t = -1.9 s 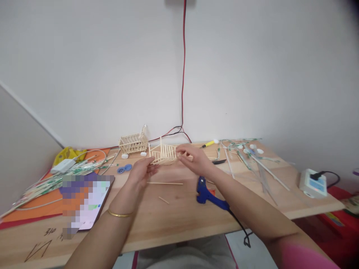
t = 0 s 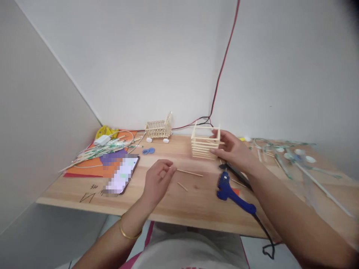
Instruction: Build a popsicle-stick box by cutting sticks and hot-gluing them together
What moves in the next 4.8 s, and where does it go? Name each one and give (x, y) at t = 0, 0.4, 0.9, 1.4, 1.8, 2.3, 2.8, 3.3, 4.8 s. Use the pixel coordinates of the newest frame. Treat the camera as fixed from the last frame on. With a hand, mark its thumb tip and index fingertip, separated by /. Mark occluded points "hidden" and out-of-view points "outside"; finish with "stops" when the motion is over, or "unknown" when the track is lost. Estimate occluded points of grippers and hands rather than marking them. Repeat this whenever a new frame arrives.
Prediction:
wooden stick box frame: (205, 142) (213, 145) (215, 144) (208, 143) (203, 150) (199, 144) (193, 143) (199, 143) (196, 151)
left hand: (173, 167)/(171, 172) (113, 199)/(109, 188) (119, 199)/(113, 191) (158, 159)/(156, 152) (189, 145)/(186, 140) (195, 151)/(192, 144) (188, 147)/(186, 140) (190, 156)/(185, 134) (188, 157)/(188, 154)
right hand: (211, 149)/(211, 133) (219, 150)/(220, 137) (222, 149)/(222, 137) (216, 150)/(214, 137) (212, 150)/(207, 142) (209, 144)/(207, 146) (210, 150)/(205, 149) (208, 156)/(211, 142) (209, 166)/(206, 151)

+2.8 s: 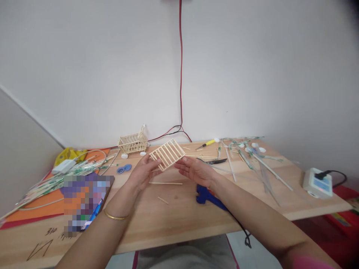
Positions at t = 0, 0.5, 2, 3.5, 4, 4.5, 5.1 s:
wooden stick box frame: (167, 155) (172, 154) (173, 161) (171, 160) (169, 157) (173, 159) (169, 160)
left hand: (162, 160)/(160, 153) (166, 168)/(160, 147) (165, 169)/(166, 166) (163, 165)/(164, 163) (157, 162)/(158, 160) (158, 162)/(160, 159) (163, 153)/(161, 157)
right hand: (183, 159)/(179, 158) (181, 165)/(183, 151) (186, 174)/(181, 160) (183, 166)/(181, 155) (185, 160)/(186, 155) (184, 158)/(185, 159) (182, 170)/(181, 153)

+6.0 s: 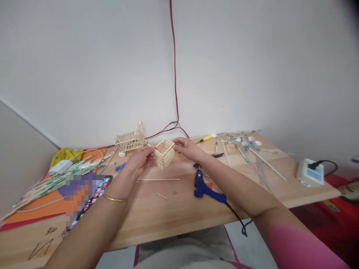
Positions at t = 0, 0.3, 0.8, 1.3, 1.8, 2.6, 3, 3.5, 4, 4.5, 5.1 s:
blue hot glue gun: (204, 190) (204, 190) (204, 190) (204, 190) (207, 190) (222, 180) stops
long wooden stick: (159, 179) (159, 179) (159, 179) (166, 177) (169, 173) (164, 179) (160, 180) (163, 181) (167, 182) (164, 189) (164, 189)
left hand: (156, 148)/(156, 151) (159, 152)/(157, 159) (151, 156)/(149, 165) (156, 179)/(157, 183) (158, 176)/(158, 179) (156, 180)/(159, 182) (152, 182)/(156, 181) (153, 181)/(155, 183) (159, 180)/(159, 185) (156, 147)/(154, 149) (161, 150)/(161, 153)
right hand: (174, 147)/(171, 145) (176, 149)/(173, 145) (203, 140)/(203, 137) (222, 176)/(217, 173) (215, 186)/(213, 179) (234, 184)/(225, 179) (202, 185)/(197, 182) (183, 184)/(181, 186) (186, 182)/(183, 185) (182, 152)/(180, 153) (172, 143)/(172, 145)

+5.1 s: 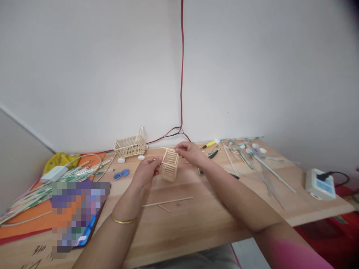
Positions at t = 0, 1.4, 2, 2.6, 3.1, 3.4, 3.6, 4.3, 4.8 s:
long wooden stick: (167, 202) (162, 191) (160, 157) stops
left hand: (164, 158)/(164, 160) (171, 192)/(171, 197) (161, 157)/(164, 161) (159, 154)/(164, 159) (161, 155)/(162, 161) (160, 156)/(159, 163) stops
right hand: (176, 150)/(175, 152) (190, 195)/(190, 198) (181, 165)/(179, 164) (179, 163)/(178, 163) stops

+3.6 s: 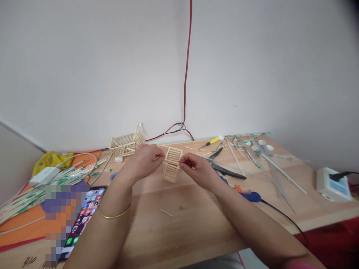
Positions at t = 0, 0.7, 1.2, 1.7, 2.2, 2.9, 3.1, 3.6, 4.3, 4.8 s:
long wooden stick: (162, 159) (163, 158) (162, 159) (160, 159) (157, 197) (152, 197) (152, 196) (155, 193) (162, 198) (168, 193)
short wooden stick: hidden hidden hidden hidden (194, 151) (194, 151) (192, 149) (194, 145) (213, 217) (219, 206)
left hand: (160, 158)/(159, 164) (160, 158)/(159, 164) (161, 158)/(159, 164) (161, 157)/(161, 163) (180, 208)/(183, 215) (162, 200)/(165, 202) (161, 199)/(165, 201) (159, 195)/(162, 196) (188, 201)/(191, 194) (186, 198)/(191, 192)
right hand: (182, 166)/(180, 166) (183, 165)/(180, 164) (182, 165)/(179, 164) (188, 162)/(186, 160) (196, 206)/(194, 209) (205, 151)/(203, 154) (195, 149)/(196, 150) (196, 144)/(194, 144) (210, 196)/(203, 196) (212, 190)/(210, 187)

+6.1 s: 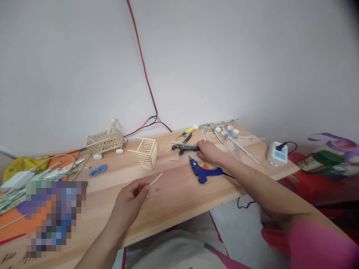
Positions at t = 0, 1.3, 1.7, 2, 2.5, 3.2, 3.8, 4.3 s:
black cutting pliers: (186, 147) (184, 164) (154, 211) (184, 177) (178, 194) (168, 198) stops
long wooden stick: (143, 191) (167, 212) (109, 207) (127, 200) (145, 191) (151, 192) (152, 190) (151, 189)
left hand: (151, 185)/(152, 188) (169, 210)/(170, 214) (108, 210)/(110, 207) (128, 200)/(129, 203) (145, 191)/(138, 189) (150, 196)/(142, 192) (150, 194)/(141, 190) (151, 190)/(145, 187)
right hand: (201, 151)/(199, 148) (191, 199)/(188, 190) (169, 227)/(168, 228) (188, 195)/(185, 192) (190, 219)/(177, 188) (184, 224)/(168, 197) (182, 220)/(167, 197) (178, 221)/(172, 214)

